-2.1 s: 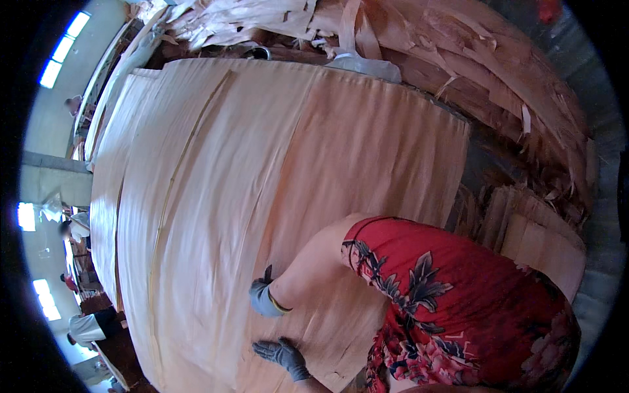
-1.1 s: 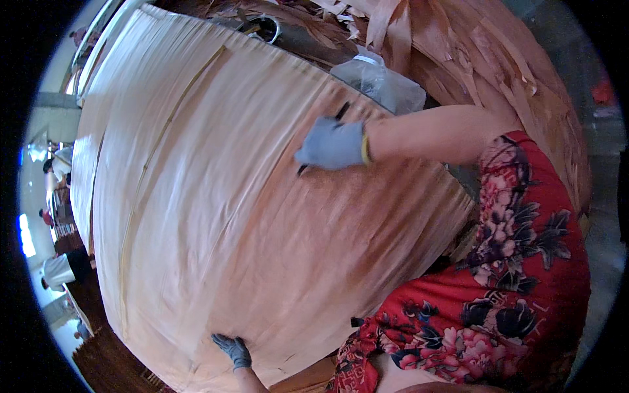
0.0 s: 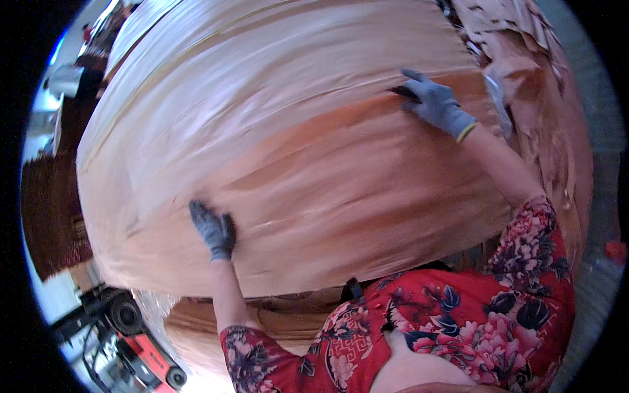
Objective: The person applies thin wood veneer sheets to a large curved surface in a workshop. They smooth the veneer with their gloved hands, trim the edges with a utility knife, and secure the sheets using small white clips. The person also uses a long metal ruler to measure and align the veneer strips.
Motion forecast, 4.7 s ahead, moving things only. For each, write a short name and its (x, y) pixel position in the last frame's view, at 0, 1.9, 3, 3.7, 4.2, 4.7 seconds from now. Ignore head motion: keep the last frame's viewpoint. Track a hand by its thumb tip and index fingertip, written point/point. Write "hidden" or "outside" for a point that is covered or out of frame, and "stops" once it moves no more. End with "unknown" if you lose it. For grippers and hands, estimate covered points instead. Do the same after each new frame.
black utility knife: (404, 93) (539, 151) (509, 113) (523, 113) (501, 116) (507, 111)
left hand: (227, 212)/(199, 200) (424, 174)/(416, 152) (448, 187)/(441, 167) (486, 158)/(479, 153) (498, 178)/(486, 188) (512, 95)/(497, 87)
right hand: (409, 101)/(403, 84) (532, 156)/(528, 151) (491, 124)/(489, 127) (503, 119)/(499, 113) (484, 127)/(482, 123) (488, 84)/(485, 82)

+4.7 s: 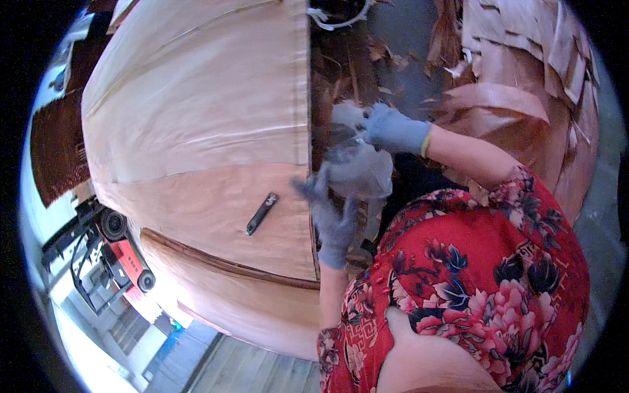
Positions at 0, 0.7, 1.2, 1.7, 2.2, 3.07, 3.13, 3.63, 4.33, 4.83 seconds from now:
white tape strip: hidden (412, 167) (407, 105) (389, 51) (320, 4) (336, 28) (339, 25) (368, 116) (374, 188) (332, 104)
left hand: (352, 195)/(327, 172) (403, 170)/(401, 163) (406, 159)/(370, 128) (383, 93)/(378, 97) (327, 50)/(335, 53) (339, 73)/(338, 76) (337, 67)/(338, 70) (382, 243)/(379, 249) (354, 192)/(358, 194) (292, 230)/(299, 235)
right hand: (379, 142)/(374, 137) (427, 166)/(413, 161) (386, 86)/(375, 80) (396, 91)/(362, 77) outside (354, 19)/(343, 20) (352, 20)/(346, 20) (369, 7)/(368, 5) (360, 184)/(348, 181) outside

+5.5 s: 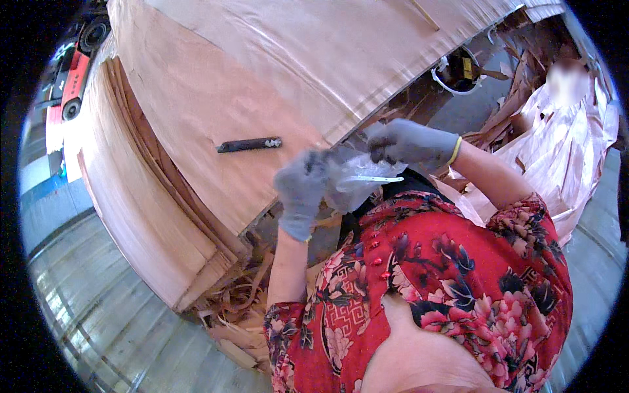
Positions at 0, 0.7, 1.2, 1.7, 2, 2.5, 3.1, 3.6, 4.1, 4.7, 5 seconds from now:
black utility knife: (250, 144) (250, 144) (250, 144) (250, 144) (250, 144) (250, 144) (250, 144) (250, 144) (253, 186) (321, 148) (259, 141)
white tape strip: (352, 143) (332, 145) (333, 141) (351, 161) (374, 122) (348, 106) (362, 151) (266, 225) (246, 286) (192, 293) (154, 260)
left hand: (324, 157)/(312, 150) (325, 142)/(318, 117) (339, 141)/(318, 117) (334, 117)/(309, 95) (291, 120)/(256, 108) (275, 113)/(251, 89) (275, 99)/(265, 75) (273, 226)/(279, 209) (235, 348)/(236, 346) (180, 295)/(181, 291) (144, 269)/(145, 263)
right hand: (379, 156)/(376, 157) (341, 137)/(348, 130) (348, 133)/(364, 120) (365, 158)/(361, 152) (311, 87)/(312, 87) (253, 77)/(269, 67) (295, 106)/(307, 113) (273, 237)/(271, 231) (268, 220)/(249, 215) (321, 164)/(317, 152) (260, 151)/(259, 142)

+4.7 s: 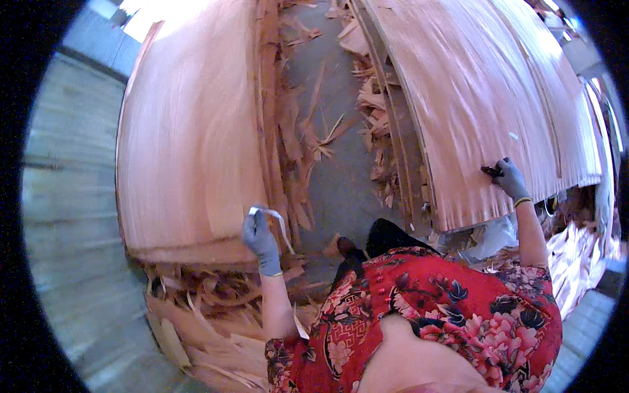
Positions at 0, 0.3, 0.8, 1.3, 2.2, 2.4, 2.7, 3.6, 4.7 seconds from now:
black utility knife: (491, 172) (475, 138) (420, 50) (476, 49) (480, 63) stops
white tape strip: (278, 220) (270, 146) (264, 74) (333, 6) (404, 33) (407, 46) (397, 79) (402, 97) (411, 115)
left hand: (257, 213)/(258, 209) (245, 142)/(248, 139) (224, 57)/(226, 60) outside (404, 34)/(398, 38) (409, 45)/(404, 48) (394, 67)/(417, 66) (397, 88)/(419, 89) (417, 74)/(440, 67)
right hand: (496, 179)/(499, 171) (477, 147)/(478, 142) (417, 56)/(421, 60) (476, 57)/(480, 55) (398, 43)/(406, 44) (392, 54)/(390, 54) (384, 86)/(378, 86) (397, 102)/(384, 110) (439, 112)/(430, 113)

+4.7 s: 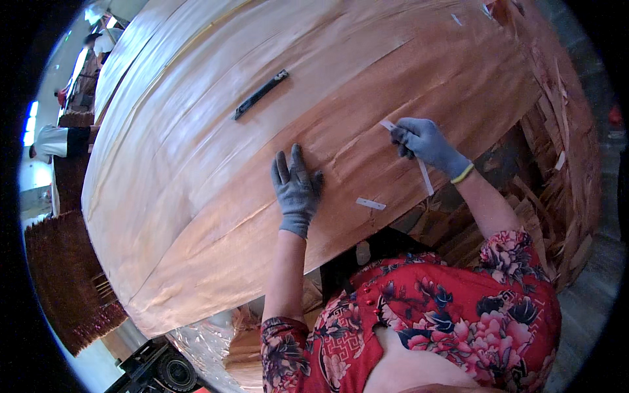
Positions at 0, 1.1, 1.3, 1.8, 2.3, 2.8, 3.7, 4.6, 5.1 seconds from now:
white tape strip: (421, 167) (431, 163) (430, 178) (460, 152) (453, 168) (456, 155) (371, 222) (329, 191) (372, 210)
left hand: (316, 174)/(294, 149) (375, 107)/(374, 84) (372, 112)/(374, 89) (375, 97)/(381, 55) (407, 77)/(410, 61) (395, 106)/(399, 78) (257, 199)/(243, 173) (294, 163)/(295, 132) (315, 155)/(321, 133)
right hand: (395, 132)/(396, 143) (383, 94)/(394, 107) (399, 112)/(405, 127) (410, 53)/(425, 73) (416, 68)/(421, 75) (444, 99)/(439, 105) (252, 173)/(273, 173) (301, 138)/(315, 145) (322, 181)/(323, 181)

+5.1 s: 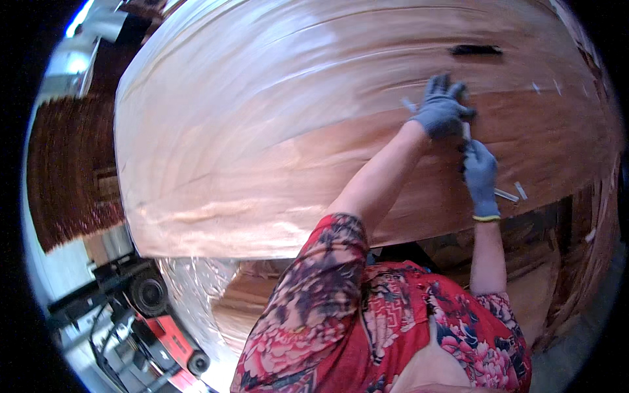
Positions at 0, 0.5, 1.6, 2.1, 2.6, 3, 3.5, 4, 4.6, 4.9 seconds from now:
white tape strip: (501, 194) (375, 230) (335, 190) (234, 236) (206, 213) (227, 227) (193, 227) (156, 197) (167, 200) (166, 214)
left hand: (463, 121)/(477, 106) (283, 220)/(288, 205) (271, 168)/(271, 147) (207, 217)/(201, 204) (189, 206)/(179, 193) (200, 194)/(195, 178) (187, 207)/(180, 191) (162, 215)/(154, 203) (167, 205)/(163, 191) (166, 205)/(163, 192)
right hand: (469, 147)/(464, 147) (309, 223)/(320, 223) (284, 142)/(299, 143) (216, 216)/(222, 221) (187, 180)/(195, 189) (194, 185)/(203, 187) (186, 214)/(190, 214) (156, 199)/(160, 203) (164, 200)/(171, 201) (165, 216)/(169, 221)

